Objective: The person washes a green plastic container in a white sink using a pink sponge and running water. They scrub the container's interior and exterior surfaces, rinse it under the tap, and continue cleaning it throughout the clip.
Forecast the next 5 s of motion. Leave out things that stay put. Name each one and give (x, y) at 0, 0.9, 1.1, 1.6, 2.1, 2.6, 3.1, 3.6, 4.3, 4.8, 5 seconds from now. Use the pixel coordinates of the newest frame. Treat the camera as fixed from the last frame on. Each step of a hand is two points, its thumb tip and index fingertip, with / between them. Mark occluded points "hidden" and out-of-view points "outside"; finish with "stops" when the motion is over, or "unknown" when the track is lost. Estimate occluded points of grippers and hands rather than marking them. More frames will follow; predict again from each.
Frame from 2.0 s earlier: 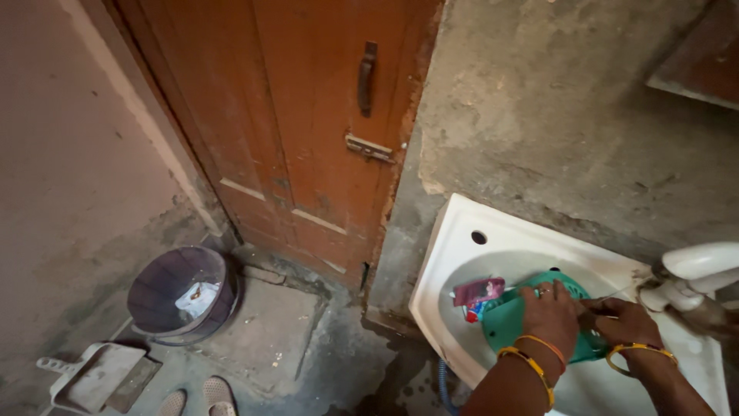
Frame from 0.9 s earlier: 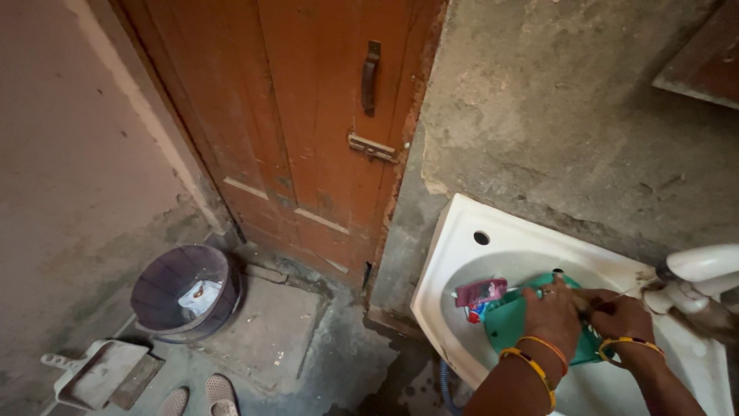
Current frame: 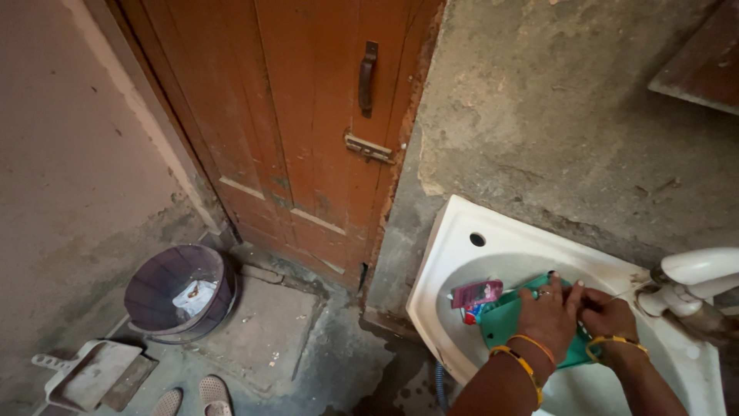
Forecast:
left hand: (561, 327)/(578, 281) (562, 328)/(571, 288) (567, 327)/(577, 284) (564, 326)/(573, 283) (556, 325)/(563, 286) (555, 330)/(569, 286) (550, 329)/(555, 299) (558, 327)/(563, 301) (561, 330)/(567, 302) (555, 337)/(559, 297) (555, 337)/(559, 295)
right hand: (578, 305)/(577, 293) (583, 302)/(582, 293) (582, 303)/(582, 293) (581, 293)/(584, 283) (574, 298)/(575, 291) (577, 313)/(575, 302) (575, 317)/(569, 308) (574, 309)/(575, 310) (575, 318)/(579, 310) (568, 314)/(577, 310) (569, 321)/(574, 312)

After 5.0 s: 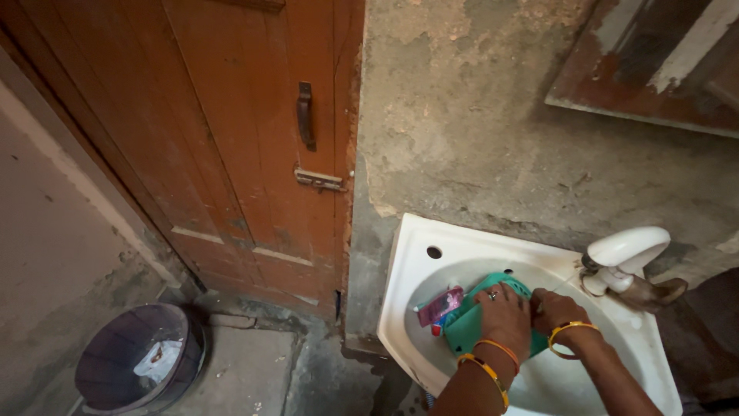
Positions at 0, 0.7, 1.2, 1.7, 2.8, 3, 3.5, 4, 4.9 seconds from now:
green plastic container: (492, 317) (491, 314) (486, 317) (488, 317) (488, 322) (490, 322) (473, 327) (470, 326) (520, 346)
left hand: (519, 333)/(517, 292) (522, 335)/(517, 294) (521, 333)/(514, 296) (518, 329)/(515, 295) (508, 341)/(515, 286) (513, 327)/(519, 284) (525, 329)/(525, 294) (528, 327)/(529, 305) (537, 348)/(532, 290)
right hand: (531, 314)/(535, 305) (537, 310)/(542, 303) (535, 312)/(541, 302) (534, 306)/(534, 302) (536, 314)/(531, 310) (537, 309)/(542, 311) (530, 336)/(533, 320) (522, 327)/(527, 316) (540, 304)/(544, 296)

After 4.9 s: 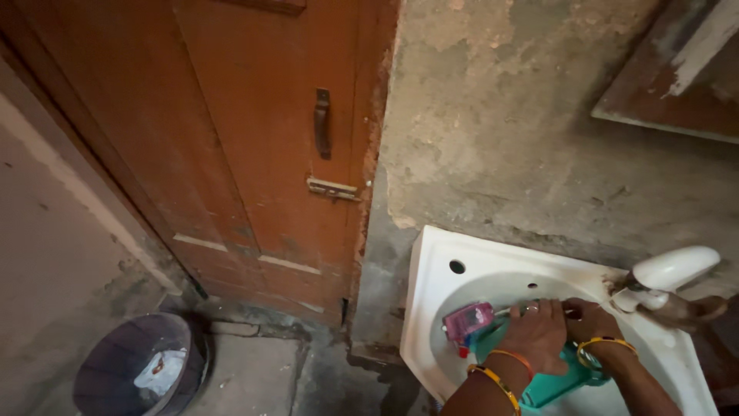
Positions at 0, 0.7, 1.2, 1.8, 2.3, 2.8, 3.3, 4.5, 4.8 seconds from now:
left hand: (559, 367)/(551, 305) (567, 375)/(548, 309) (554, 368)/(544, 309) (559, 368)/(544, 303) (562, 369)/(544, 293) (558, 367)/(541, 303) (555, 367)/(542, 320) stops
right hand: (557, 317)/(561, 308) (562, 326)/(559, 316) (565, 329)/(561, 317) (558, 323)/(554, 313) (557, 320)/(556, 309) (563, 326)/(557, 314) (559, 320)/(562, 313) (571, 329)/(574, 326) (562, 322)/(559, 313)

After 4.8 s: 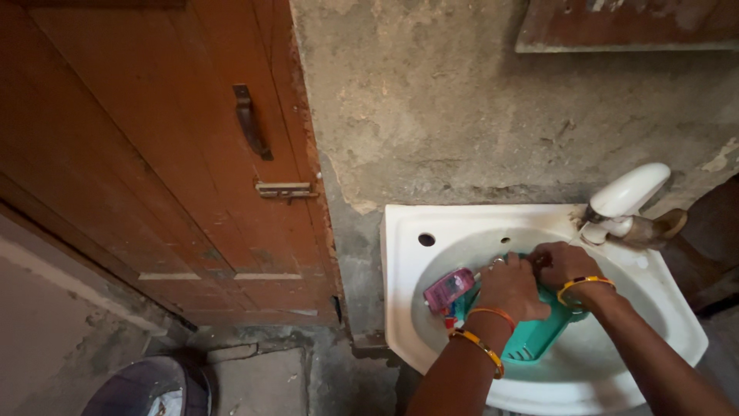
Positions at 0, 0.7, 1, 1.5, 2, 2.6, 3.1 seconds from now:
left hand: (539, 312)/(521, 269) (540, 312)/(521, 271) (540, 313)/(522, 272) (538, 309)/(522, 271) (541, 307)/(526, 276) (547, 310)/(531, 283) (547, 309)/(534, 287)

